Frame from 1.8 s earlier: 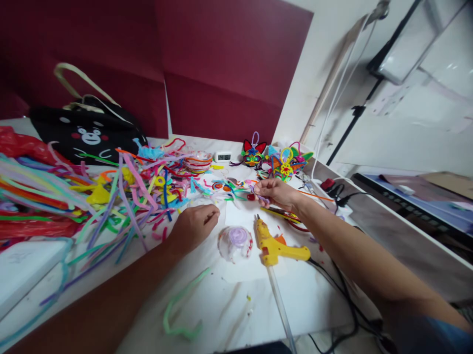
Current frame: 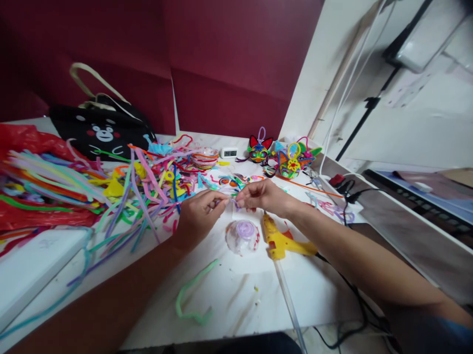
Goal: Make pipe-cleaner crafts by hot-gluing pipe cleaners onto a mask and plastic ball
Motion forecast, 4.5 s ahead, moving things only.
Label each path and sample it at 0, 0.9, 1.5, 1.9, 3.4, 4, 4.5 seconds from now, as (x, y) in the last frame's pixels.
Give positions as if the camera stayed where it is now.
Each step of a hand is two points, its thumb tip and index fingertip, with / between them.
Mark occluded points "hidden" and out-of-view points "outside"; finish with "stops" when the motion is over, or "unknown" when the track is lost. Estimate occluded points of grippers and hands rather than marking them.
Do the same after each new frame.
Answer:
light purple pipe cleaner: (239, 201) (256, 183) (322, 183) (329, 206) hidden hidden hidden
light blue bent pipe cleaner: (202, 182) (202, 182) (202, 182) (202, 182) (200, 180) (218, 183) (215, 197)
left hand: (226, 201)/(226, 201) (228, 203)/(230, 202) (232, 206)/(231, 205) (230, 206)/(229, 211) (226, 212)/(227, 219) (218, 193)/(213, 190) (218, 205)/(216, 211)
right hand: (239, 208)/(239, 202) (259, 183)/(263, 178) (322, 185)/(327, 182) (309, 183)/(307, 183) (198, 176)/(200, 176) (221, 185)/(222, 179) (193, 171)/(192, 169)

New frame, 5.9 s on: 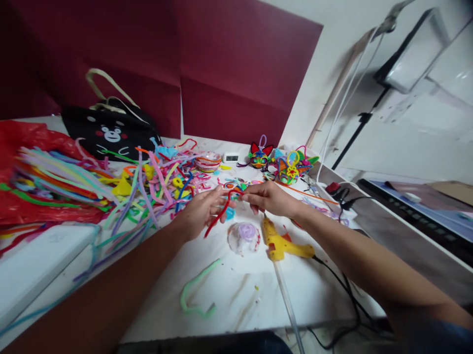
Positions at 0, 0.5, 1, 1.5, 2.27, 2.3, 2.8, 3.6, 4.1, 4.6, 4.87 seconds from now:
red pipe cleaner: (228, 200) (235, 209) (250, 208) (263, 206) (272, 196) (272, 195) (277, 211) (283, 220) (286, 212) (285, 214) (285, 217)
left hand: (226, 188)/(228, 198) (238, 211)/(234, 215) (239, 212)/(232, 215) (238, 212)/(235, 215) (234, 206)/(229, 216) (235, 207)/(229, 217) (244, 216)/(236, 224) (248, 222)/(246, 227) (248, 246)/(256, 222) (249, 239)/(255, 226) (249, 238)/(254, 226)
right hand: (241, 200)/(248, 208) (260, 199)/(261, 207) (271, 205)/(276, 209) (279, 210)/(284, 213) (295, 200)/(295, 203) (294, 201)/(293, 203) (285, 217)/(280, 210) (282, 230)/(273, 221) (288, 219)/(283, 221) (287, 223)/(286, 229) (288, 223)/(284, 222)

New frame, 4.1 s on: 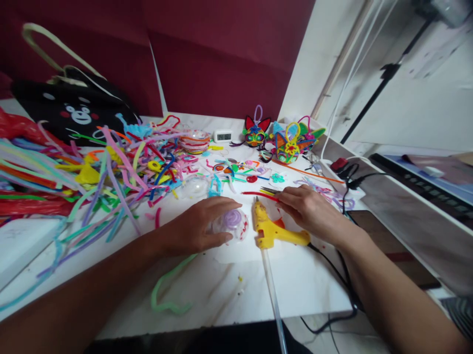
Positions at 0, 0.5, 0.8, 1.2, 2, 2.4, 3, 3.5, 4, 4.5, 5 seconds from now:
yellow hot glue gun: (270, 231) (270, 231) (270, 231) (270, 231) (267, 223) (281, 214) (299, 203) (295, 219) (292, 233) (287, 238) (288, 239)
red pipe cleaner: (272, 198) (271, 201) (273, 203) (267, 207) (260, 221) stops
left hand: (230, 236)/(241, 209) (231, 228)/(240, 213) (231, 227)/(239, 212) (231, 227)/(239, 213) (227, 228)/(239, 214) (227, 227)/(239, 214) (227, 225)/(239, 213) (227, 228)/(240, 213) (228, 227)/(239, 214) (229, 227)/(239, 215) (224, 223)/(235, 214)
right hand: (280, 204)/(275, 206) (278, 208)/(278, 214) (280, 208)/(277, 206) (280, 229)/(268, 225) (284, 237)/(267, 212) (291, 235)/(276, 208) (300, 223)/(287, 219) (294, 239)/(283, 239) (295, 251)/(289, 253) (291, 254)/(270, 237) (290, 254)/(271, 240)

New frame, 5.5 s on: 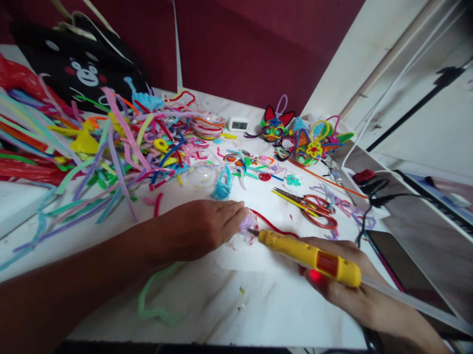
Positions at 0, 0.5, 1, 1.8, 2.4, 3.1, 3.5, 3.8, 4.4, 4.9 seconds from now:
yellow hot glue gun: (313, 258) (307, 257) (300, 257) (303, 258) (304, 258) (306, 255) (311, 251) (310, 252) (308, 253) (303, 256)
right hand: (309, 274)/(289, 253) (304, 274)/(287, 254) (296, 277)/(278, 256) (300, 277)/(281, 257) (300, 274)/(283, 262) (303, 270)/(285, 255) (308, 269)/(287, 247) (307, 272)/(285, 246) (302, 272)/(284, 257) (297, 274)/(285, 264)

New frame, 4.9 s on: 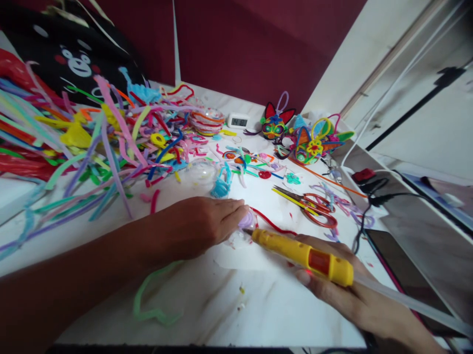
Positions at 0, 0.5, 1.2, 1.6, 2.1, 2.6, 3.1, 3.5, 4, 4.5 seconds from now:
right hand: (299, 274)/(286, 263) (308, 271)/(288, 243) (298, 274)/(286, 265) (301, 275)/(291, 268) (308, 272)/(288, 247) (309, 272)/(287, 248) (305, 279)/(295, 270) (301, 277)/(297, 279) (301, 279)/(298, 280) (305, 281)/(296, 269)

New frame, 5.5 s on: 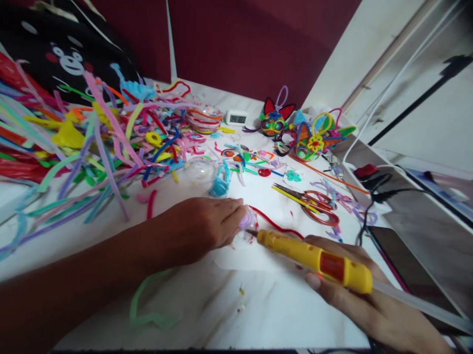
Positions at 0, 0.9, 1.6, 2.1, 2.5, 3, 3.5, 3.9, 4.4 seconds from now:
yellow hot glue gun: (317, 260) (310, 263) (311, 261) (315, 252) (327, 245) (311, 241) (306, 303) (279, 297) (279, 297)
red pipe cleaner: (278, 227) (278, 227) (278, 227) (278, 227) (278, 227) (278, 227) (278, 227) (278, 227) (269, 219)
right hand: (310, 282)/(293, 264) (308, 281)/(294, 271) (308, 278)/(300, 273) (310, 270)/(294, 259) (322, 265)/(315, 267) (315, 255)/(306, 234) (319, 311)/(297, 288) (317, 294)/(275, 276) (257, 231)/(252, 223)

